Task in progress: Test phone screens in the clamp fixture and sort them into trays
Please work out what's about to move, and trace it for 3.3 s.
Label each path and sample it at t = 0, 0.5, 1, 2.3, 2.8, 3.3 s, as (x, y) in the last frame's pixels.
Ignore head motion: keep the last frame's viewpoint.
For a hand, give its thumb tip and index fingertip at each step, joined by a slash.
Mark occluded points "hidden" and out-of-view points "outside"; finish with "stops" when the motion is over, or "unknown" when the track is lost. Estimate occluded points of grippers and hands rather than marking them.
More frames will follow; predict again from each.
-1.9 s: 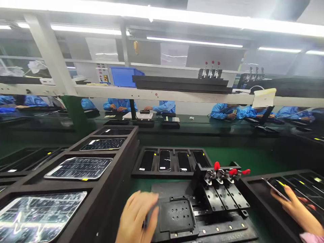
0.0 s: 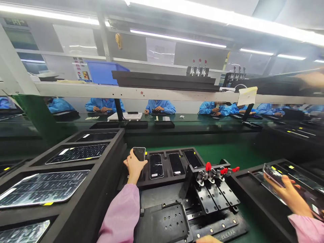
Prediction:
smartphone with yellow tag: (139, 157) (152, 196) (161, 227) (161, 227) (174, 222) (187, 217)
black sliding phone holder: (165, 225) (165, 225) (165, 225) (161, 232) (175, 229) (189, 225)
left hand: (145, 159)/(133, 149) (149, 197)/(122, 185) (142, 212)/(146, 208) (144, 215)/(145, 221) (154, 209)/(157, 215) (170, 202)/(175, 207)
right hand: (255, 184)/(228, 193) (167, 199)/(159, 192) (169, 218)/(162, 209) (192, 225)/(184, 215) (205, 205)/(199, 196) (208, 172)/(207, 159)

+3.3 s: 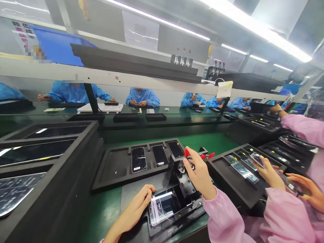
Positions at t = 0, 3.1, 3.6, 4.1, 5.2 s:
red toggle clamp lever: (187, 153) (184, 175) stops
left hand: (151, 193)/(156, 197) (144, 152)/(140, 149) (135, 156)/(134, 150) (134, 154)/(133, 150) (136, 152)/(133, 147)

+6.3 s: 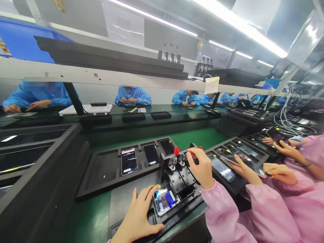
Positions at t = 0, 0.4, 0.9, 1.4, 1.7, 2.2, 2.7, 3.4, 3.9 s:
smartphone with yellow tag: (168, 198) (168, 198) (167, 199) (167, 199) (167, 199) (167, 199) (167, 199) (167, 198) (175, 195)
black sliding phone holder: (172, 205) (171, 204) (172, 206) (172, 206) (172, 206) (172, 206) (172, 206) (173, 205) (180, 199)
red toggle clamp lever: (190, 153) (184, 166) (189, 150) stops
red toggle clamp lever: (200, 148) (200, 148) (200, 148) (200, 148) (200, 148) (200, 148) (200, 148) (199, 149) (196, 163)
left hand: (158, 224)/(159, 187) (159, 226)/(159, 193) (154, 149)/(151, 146) (157, 149)/(153, 146) (153, 150)/(150, 147) (150, 150)/(149, 145) (145, 137)/(143, 133) (160, 224)/(158, 184) (171, 217)/(168, 186)
right hand: (191, 154)/(188, 152) (188, 179)/(185, 170) unknown

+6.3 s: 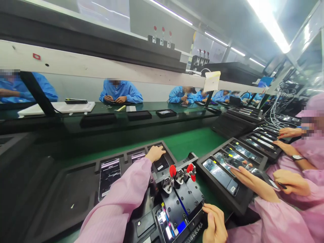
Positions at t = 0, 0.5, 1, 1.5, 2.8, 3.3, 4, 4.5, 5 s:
smartphone with yellow tag: (172, 223) (172, 223) (172, 223) (172, 223) outside outside (76, 206) (75, 197) (75, 195)
smartphone with yellow tag: (110, 178) (110, 178) (110, 178) (110, 178) (110, 178) (110, 178) (110, 178) (110, 178) (102, 183)
black sliding phone holder: (178, 227) (178, 227) (178, 227) (178, 227) outside outside stops
red toggle clamp lever: (193, 178) (193, 178) (193, 178) (201, 181) (205, 167) stops
left hand: (163, 156)/(164, 152) (155, 159)/(156, 153) (144, 151)/(148, 141) outside/(147, 206) outside outside outside outside outside
right hand: (241, 185)/(222, 172) (210, 215)/(204, 211) (208, 208)/(205, 203) (198, 178)/(203, 166) outside/(124, 229) outside/(114, 231) (36, 221)/(80, 170) (65, 184)/(90, 160) (91, 183)/(114, 161)

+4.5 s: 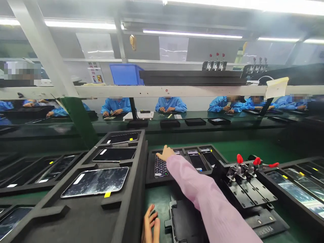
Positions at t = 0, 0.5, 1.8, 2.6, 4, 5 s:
smartphone with yellow tag: (178, 153) (177, 160) (193, 219) (199, 215) (204, 213) (222, 210)
black sliding phone holder: (191, 219) (191, 219) (191, 219) (201, 226) (207, 224) (227, 219)
red toggle clamp lever: (239, 159) (239, 159) (239, 159) (239, 159) (239, 159) (249, 177)
left hand: (153, 217)/(152, 207) (153, 218)/(152, 207) outside/(175, 201) (183, 238)/(176, 201) (197, 234)/(189, 199) (208, 230)/(204, 191)
right hand: (158, 155)/(167, 146) (171, 158)/(180, 150) outside/(185, 203) (227, 217)/(223, 212) (208, 200)/(209, 207) (259, 187)/(257, 175)

